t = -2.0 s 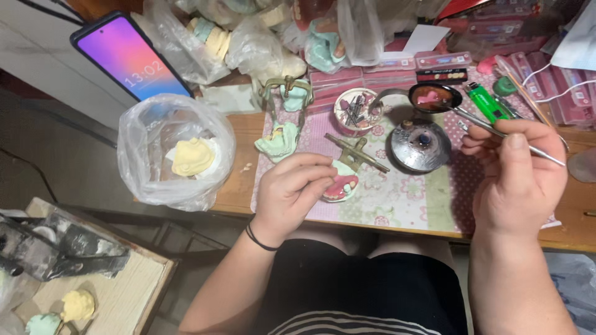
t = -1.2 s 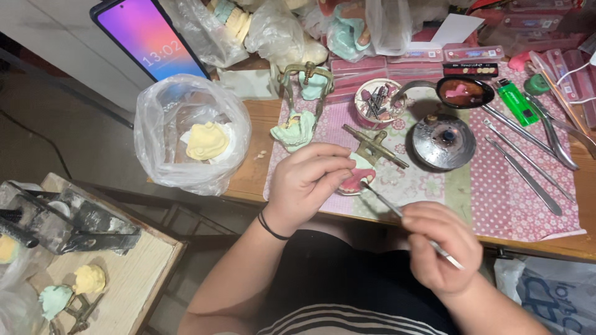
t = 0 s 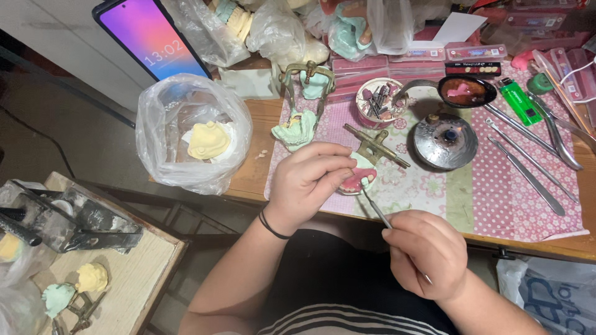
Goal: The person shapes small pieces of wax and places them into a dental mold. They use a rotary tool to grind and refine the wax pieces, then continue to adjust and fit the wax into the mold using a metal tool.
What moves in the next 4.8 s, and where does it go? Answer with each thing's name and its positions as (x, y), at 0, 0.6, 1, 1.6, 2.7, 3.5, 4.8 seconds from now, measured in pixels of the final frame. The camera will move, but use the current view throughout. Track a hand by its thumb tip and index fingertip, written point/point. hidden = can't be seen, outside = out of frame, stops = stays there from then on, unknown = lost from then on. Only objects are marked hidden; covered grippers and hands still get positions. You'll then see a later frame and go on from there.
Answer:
metal wax carving tool: (395, 233) (551, 155) (545, 138) (388, 229) (389, 230) (569, 141) (511, 188)
left hand: (347, 167)/(353, 164) (347, 169)/(352, 164) (346, 169)/(352, 165) (346, 168)/(353, 164) (346, 169)/(353, 164) (348, 169)/(354, 165) (360, 174)/(364, 173)
right hand: (397, 242)/(388, 236) (550, 143)/(536, 140) (551, 133)/(539, 129) (386, 238)/(380, 230) (387, 240)/(380, 231) (568, 140)/(562, 131) (379, 190)/(375, 182)

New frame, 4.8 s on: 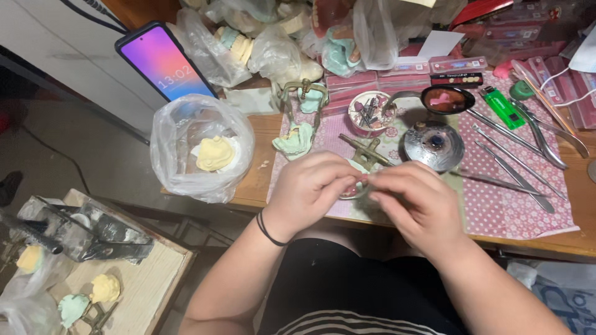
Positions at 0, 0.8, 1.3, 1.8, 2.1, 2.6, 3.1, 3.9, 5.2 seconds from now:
small ivory tooth piece: (365, 179) (367, 179) (368, 179) (364, 196) (358, 196) (367, 192) (364, 183) stops
left hand: (353, 176)/(357, 176) (365, 174)/(366, 166) (363, 181)/(366, 179) (332, 177)/(335, 172) (353, 204)/(350, 185) (350, 196)/(350, 185) stops
right hand: (372, 191)/(367, 184) (374, 176)/(387, 144) (376, 189)/(361, 186) (367, 198)/(364, 203) (363, 199)/(364, 201) (370, 197)/(373, 191) (365, 193)/(360, 178) (364, 187)/(359, 177) (363, 188)/(356, 179)

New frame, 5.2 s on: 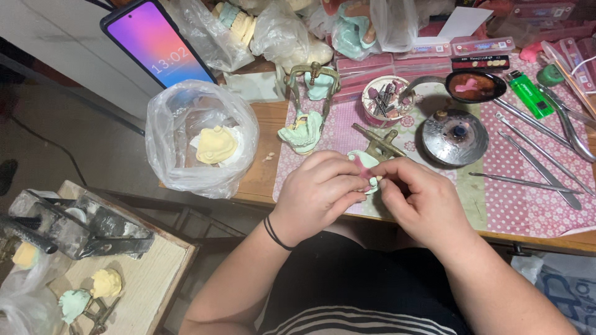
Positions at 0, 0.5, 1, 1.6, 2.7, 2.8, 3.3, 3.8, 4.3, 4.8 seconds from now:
left hand: (368, 190)/(367, 183) (366, 191)/(365, 183) (368, 190)/(367, 183) (366, 190)/(366, 183) (366, 191)/(364, 184) (366, 190)/(364, 184) (367, 190)/(365, 183) (365, 192)/(367, 174) (366, 191)/(365, 179) (321, 173)/(320, 164)
right hand: (381, 183)/(373, 174) (379, 187)/(373, 178) (379, 186)/(377, 179) (379, 182)/(374, 175) (377, 185)/(375, 181) (375, 182)/(372, 176) (374, 187)/(374, 178) (376, 186)/(375, 178) (377, 192)/(375, 177) (435, 178)/(426, 174)

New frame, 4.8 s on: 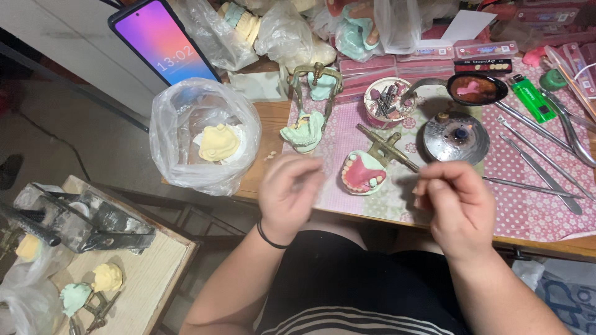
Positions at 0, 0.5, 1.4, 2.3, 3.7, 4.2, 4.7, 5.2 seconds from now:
small ivory tooth piece: (270, 156) (270, 156) hidden hidden (365, 155) (367, 157) (370, 164) (376, 163)
left hand: (321, 172)/(320, 163) (242, 186)/(236, 182) (271, 157)/(269, 168) (302, 177)/(300, 170) (362, 154)/(367, 146) (369, 168)/(367, 147) (369, 169)/(358, 162) (368, 168)/(366, 161)
right hand: (434, 179)/(425, 175) (469, 187)/(442, 177) (456, 187)/(433, 181) (444, 189)/(425, 181) (368, 166)/(375, 155) (379, 167)/(374, 154) (378, 170)/(378, 165) (386, 161)/(386, 168)

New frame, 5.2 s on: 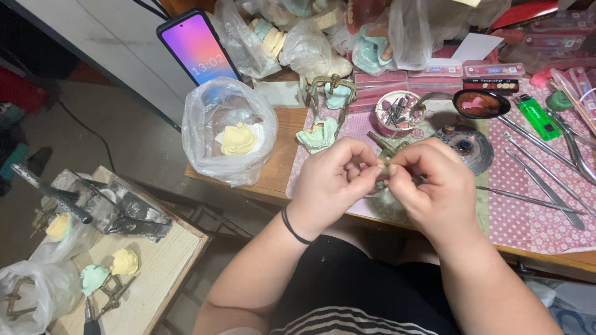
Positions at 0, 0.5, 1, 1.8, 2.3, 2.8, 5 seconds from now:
small ivory tooth piece: (383, 163) (386, 166) (385, 168) (387, 170) (388, 171) (356, 162) hidden
left hand: (375, 167)/(374, 161) (385, 167)/(384, 162) (380, 167)/(384, 159) (384, 175)/(396, 169) (387, 173)/(390, 162) (357, 166)/(358, 157) (310, 172)/(310, 171)
right hand: (392, 162)/(392, 169) (391, 168)/(393, 173) (390, 170)/(391, 171) (392, 175)/(393, 183) (406, 171)/(406, 173) (519, 97)/(506, 89) (559, 188)/(538, 187)

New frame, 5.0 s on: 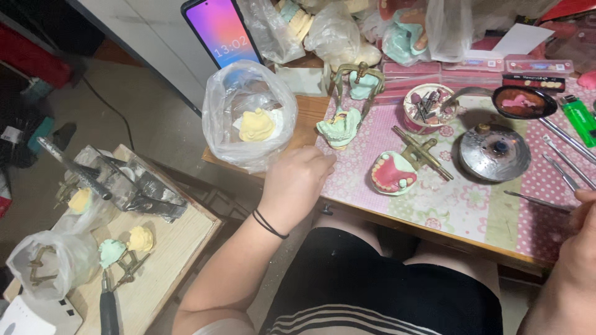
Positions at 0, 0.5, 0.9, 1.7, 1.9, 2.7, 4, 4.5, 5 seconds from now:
small ivory tooth piece: hidden (338, 179) (309, 253) (297, 241) (292, 236) (289, 237) (303, 227) (305, 230) (307, 233)
left hand: (330, 165)/(331, 164) (335, 180)/(338, 175) (308, 258)/(309, 247) (299, 242)/(296, 233) (292, 234)/(290, 227) (288, 236)/(287, 230) (291, 234)/(298, 230) (298, 237)/(304, 235) (309, 236)/(307, 226)
right hand: outside/(577, 198) (516, 229)/(489, 226) (323, 260)/(317, 257) (303, 243)/(302, 240) (295, 232)/(296, 241) (296, 236)/(300, 251) (309, 237)/(309, 244) (309, 232)/(310, 244) (314, 238)/(317, 244)

